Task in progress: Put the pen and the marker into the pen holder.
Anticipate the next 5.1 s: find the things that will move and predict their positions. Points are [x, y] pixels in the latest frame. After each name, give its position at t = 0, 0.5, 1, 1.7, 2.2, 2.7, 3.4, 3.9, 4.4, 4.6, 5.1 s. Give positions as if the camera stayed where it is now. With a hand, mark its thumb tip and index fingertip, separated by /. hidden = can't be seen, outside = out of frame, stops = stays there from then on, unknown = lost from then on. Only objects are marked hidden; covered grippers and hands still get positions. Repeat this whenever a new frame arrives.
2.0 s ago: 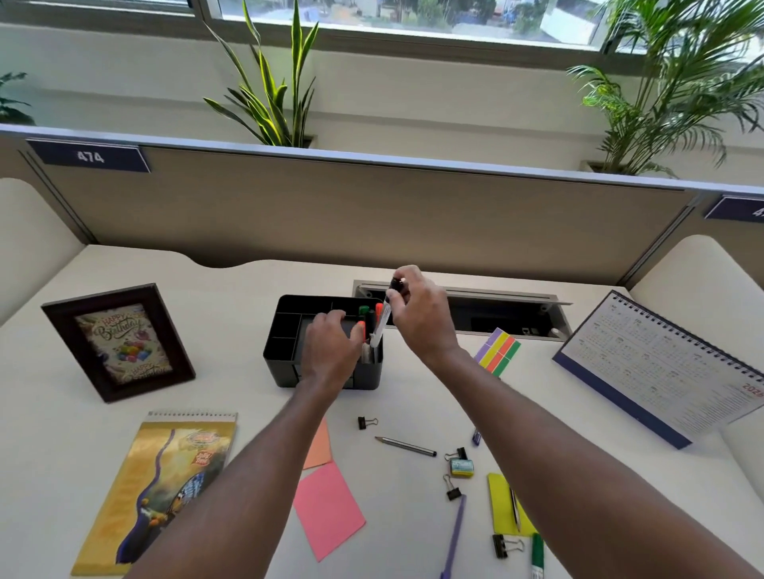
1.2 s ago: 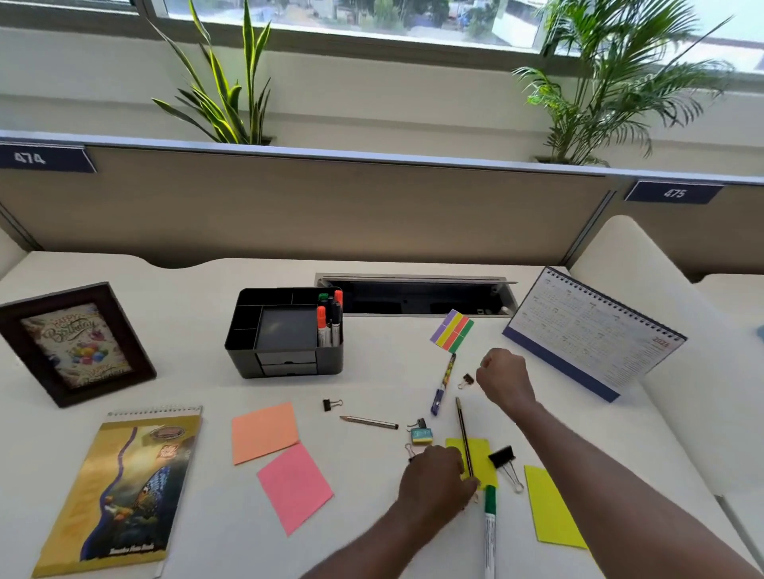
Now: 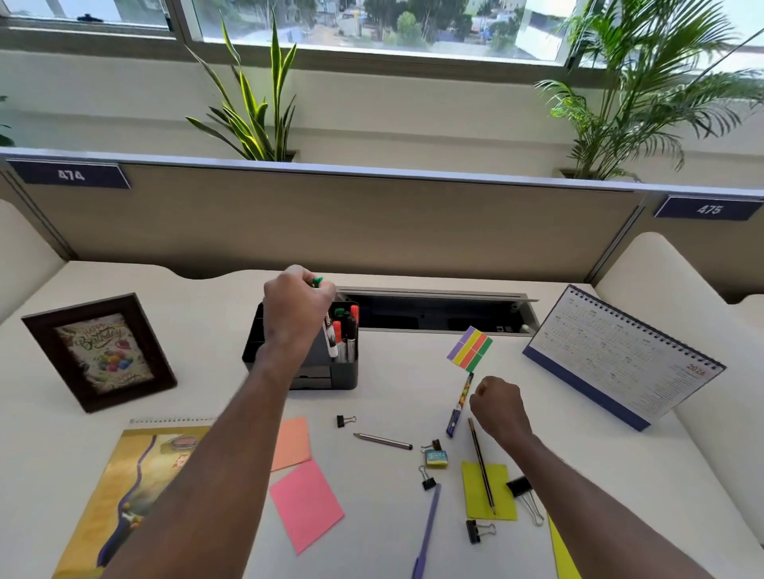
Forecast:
green-capped white marker: [325, 313] [344, 336] [346, 343] stops
purple pen: [427, 532] [427, 532] [427, 532] [444, 499] [342, 360] [252, 325] [263, 331] [271, 335] stops
patterned pen with blue cap: [460, 405] [460, 405] [460, 381] [426, 338] [399, 303] [307, 291] [269, 295] [260, 309] [253, 320] stops
short striped pencil: [383, 441] [383, 441] [383, 441] [383, 441] [383, 441] [383, 441] [383, 441] [383, 441] [383, 441] [402, 446] [387, 478]
left hand: [324, 284]/[319, 287] [344, 331]/[339, 334] [393, 398]/[387, 399] [438, 507]/[425, 496] [327, 376]/[334, 384] [234, 326]/[230, 327] [252, 302]/[247, 288] [238, 307]/[234, 279] [366, 406]/[378, 392] [388, 431]/[381, 426] [363, 440]/[366, 435]
right hand: [484, 397]/[480, 403] [477, 395]/[470, 392] [454, 416]/[437, 411] [453, 421]/[444, 416] [409, 279]/[408, 267] [320, 271]/[316, 261] [276, 279]/[274, 272] [279, 305]/[278, 290] [419, 338]/[417, 335] [468, 370]/[468, 378] [474, 432]/[479, 424]

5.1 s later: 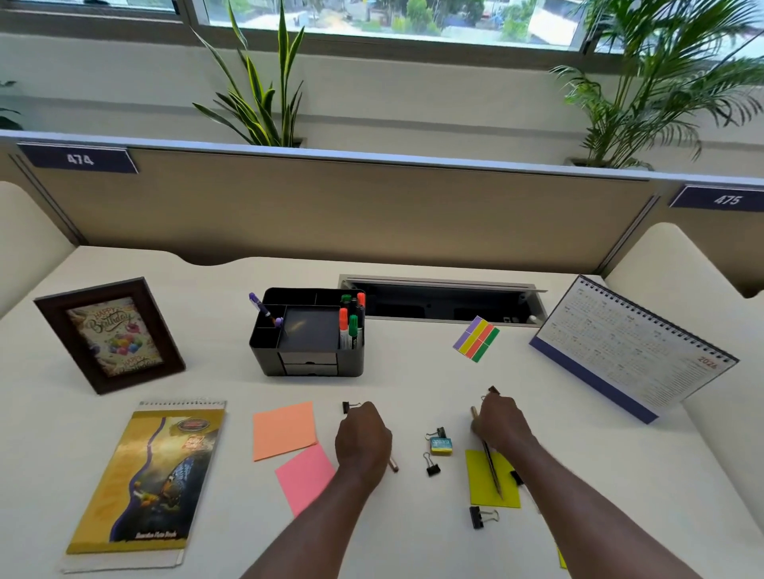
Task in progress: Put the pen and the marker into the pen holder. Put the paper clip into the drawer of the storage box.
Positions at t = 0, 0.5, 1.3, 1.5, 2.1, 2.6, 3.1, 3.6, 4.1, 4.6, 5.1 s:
short striped pencil: [393, 464] [346, 409] [270, 321] [271, 320] [273, 316] stops
long dark pencil: [488, 454] [453, 365] [353, 366] [299, 329] [258, 306] hidden hidden hidden hidden hidden hidden
small blue and yellow eraser: [441, 445] [441, 445] [441, 445] [441, 445] [441, 445] [441, 445] [442, 443] [439, 438] [346, 357] [302, 330] [302, 334]
left hand: [370, 427]/[373, 422] [316, 340]/[321, 335] [260, 320]/[255, 318] [248, 317]/[249, 316] [232, 324]/[242, 330] [330, 324]/[336, 306] [446, 444]/[438, 420] [441, 443]/[436, 432] [350, 357]/[342, 353] [299, 329]/[299, 329] [287, 348]/[297, 343]
right hand: [481, 421]/[486, 414] [470, 378]/[464, 384] [380, 346]/[370, 352] [337, 309]/[322, 315] [270, 312]/[268, 301] [401, 338]/[401, 322] [471, 416]/[467, 400] [457, 431]/[452, 418] [352, 373]/[350, 353] [308, 346]/[307, 341] [316, 339]/[316, 339]

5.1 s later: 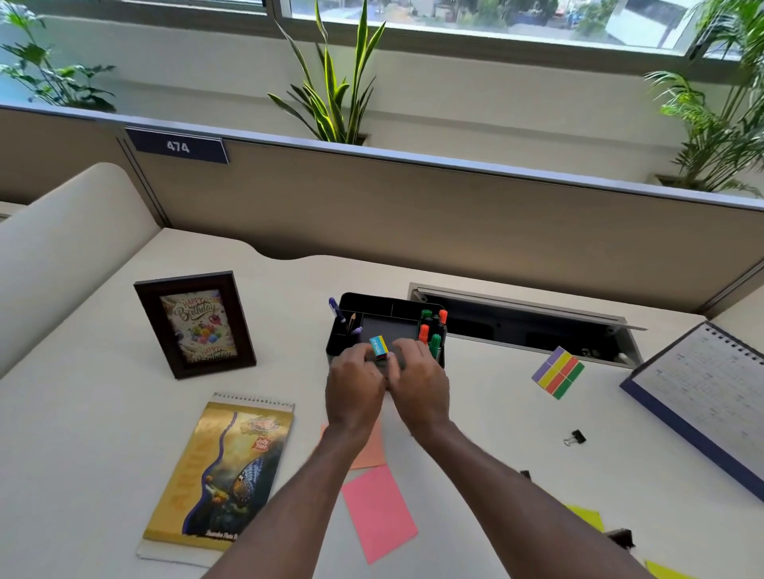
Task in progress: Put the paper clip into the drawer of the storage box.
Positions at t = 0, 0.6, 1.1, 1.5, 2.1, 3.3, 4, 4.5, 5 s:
upper translucent organizer drawer: hidden [393, 374] [393, 376] [393, 383] [391, 391] [367, 375] stops
large black binder clip: [621, 538] [621, 538] [621, 538] [621, 538] [621, 538] [622, 541] [609, 507] [428, 405] [375, 381]
left hand: [365, 362]/[374, 357] [354, 387]/[367, 367] [360, 383]/[369, 376] [351, 389]/[367, 375] [352, 384]/[368, 367] [622, 561]/outside [589, 511]/[609, 517] [413, 413]/[415, 402] [365, 394]/[372, 385]
right hand: [396, 356]/[396, 355] [384, 397]/[381, 381] [377, 392]/[376, 378] [373, 419]/[375, 396] [371, 434]/[370, 411] [646, 565]/[633, 550] [620, 512]/[602, 485] [448, 416]/[431, 401] [398, 395]/[380, 389]

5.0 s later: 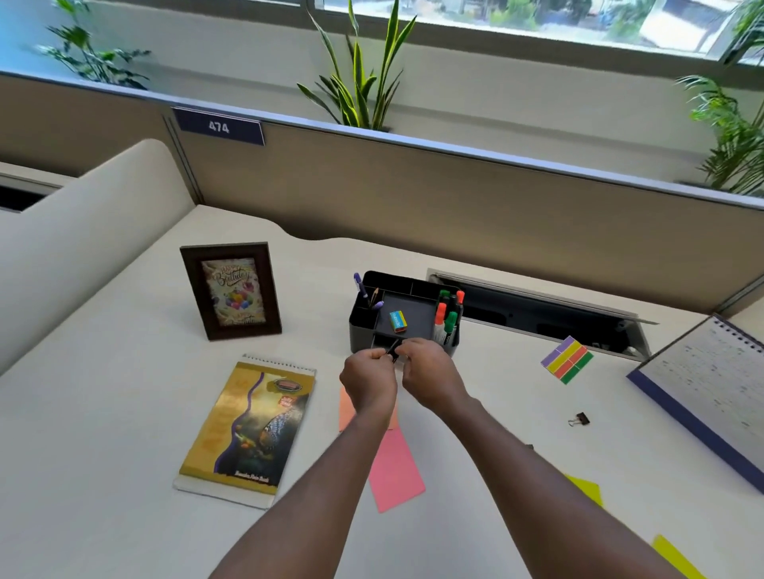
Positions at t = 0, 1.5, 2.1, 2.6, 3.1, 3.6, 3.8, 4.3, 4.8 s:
upper translucent organizer drawer: [382, 344] [410, 354] [405, 344] stops
lower translucent organizer drawer: hidden hidden hidden [411, 354] [409, 359] [407, 374] stops
large black binder clip: [394, 350] [411, 353] hidden hidden hidden hidden hidden hidden hidden
small black binder clip: [530, 448] [530, 448] [530, 448] [530, 448] [530, 448] [530, 448] [527, 448] [518, 449] [464, 401]
left hand: [384, 361]/[391, 353] [383, 342]/[392, 350] [385, 338]/[388, 336] [381, 342]/[388, 335] [380, 339]/[390, 329] [430, 405]/[436, 386] [497, 471]/[492, 448] [494, 506]/[500, 496] [394, 369]/[407, 356]
right hand: [415, 363]/[398, 358] [416, 364]/[422, 369] [417, 345]/[423, 357] [400, 367]/[396, 354] [392, 376]/[391, 373] [461, 413]/[455, 403] [533, 444]/[518, 425] [536, 454]/[527, 454] [466, 404]/[462, 404]

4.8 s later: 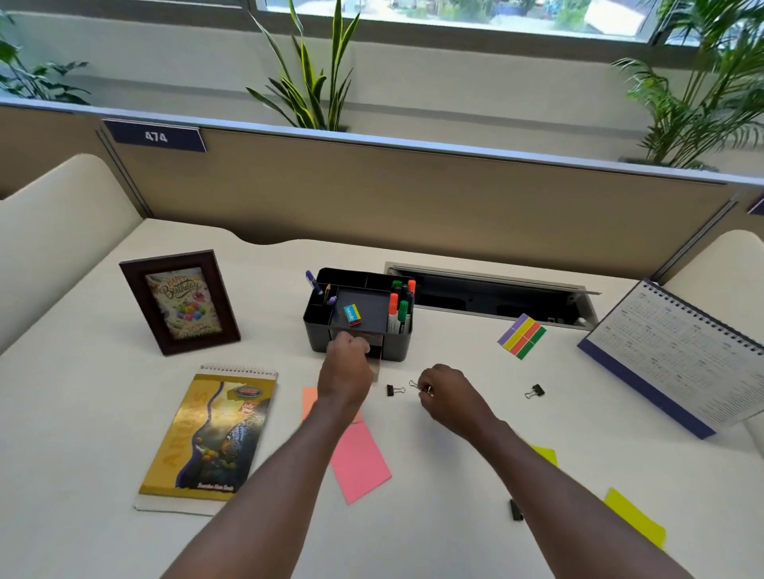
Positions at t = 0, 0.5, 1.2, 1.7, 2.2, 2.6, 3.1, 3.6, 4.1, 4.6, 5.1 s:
small black binder clip: [423, 387] [353, 355] hidden hidden hidden hidden hidden hidden hidden hidden hidden
small black binder clip: [536, 390] [536, 390] [536, 390] [535, 380] [489, 391] [460, 384] [363, 359] hidden hidden hidden hidden
medium black binder clip: [516, 510] [516, 510] [516, 510] [516, 510] [516, 510] [516, 510] hidden hidden hidden [521, 510] [498, 476]
left hand: [351, 363]/[365, 350] [334, 365]/[347, 344] [393, 402]/[406, 381] [389, 428]/[405, 420] [394, 417]/[402, 417] [358, 368]/[368, 359] [336, 351]/[347, 331] [351, 359]/[357, 333] [433, 445]/[441, 415] [523, 535]/[510, 517] [500, 501]/[495, 486]
right hand: [424, 389]/[421, 390] [365, 356]/[364, 357] [470, 379]/[463, 376] [537, 406]/[527, 386] [499, 396]/[497, 402] [470, 393]/[461, 394] [373, 367]/[370, 368] [396, 399]/[396, 395] [467, 444]/[477, 423] [558, 504]/[546, 492] [517, 478]/[509, 477]

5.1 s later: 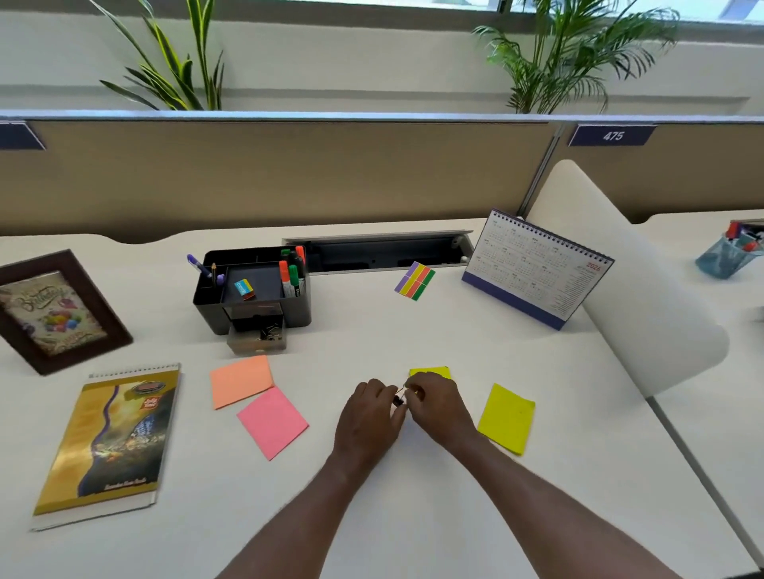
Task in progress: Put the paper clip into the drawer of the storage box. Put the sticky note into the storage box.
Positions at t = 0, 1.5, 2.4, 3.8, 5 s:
lower translucent organizer drawer: [257, 339] [262, 331] [258, 323] stops
medium black binder clip: [399, 398] [258, 332] hidden hidden hidden
pink sticky note pad: [273, 421] [273, 421] [273, 421] [253, 325] [269, 237]
left hand: [401, 417]/[396, 405] [231, 339]/[232, 301] [223, 351]/[222, 339] [238, 316]/[244, 303] [251, 226]/[260, 224]
right hand: [412, 394]/[406, 395] [266, 345]/[273, 358] [277, 361]/[282, 369] [276, 311]/[273, 303] [287, 227]/[287, 230]

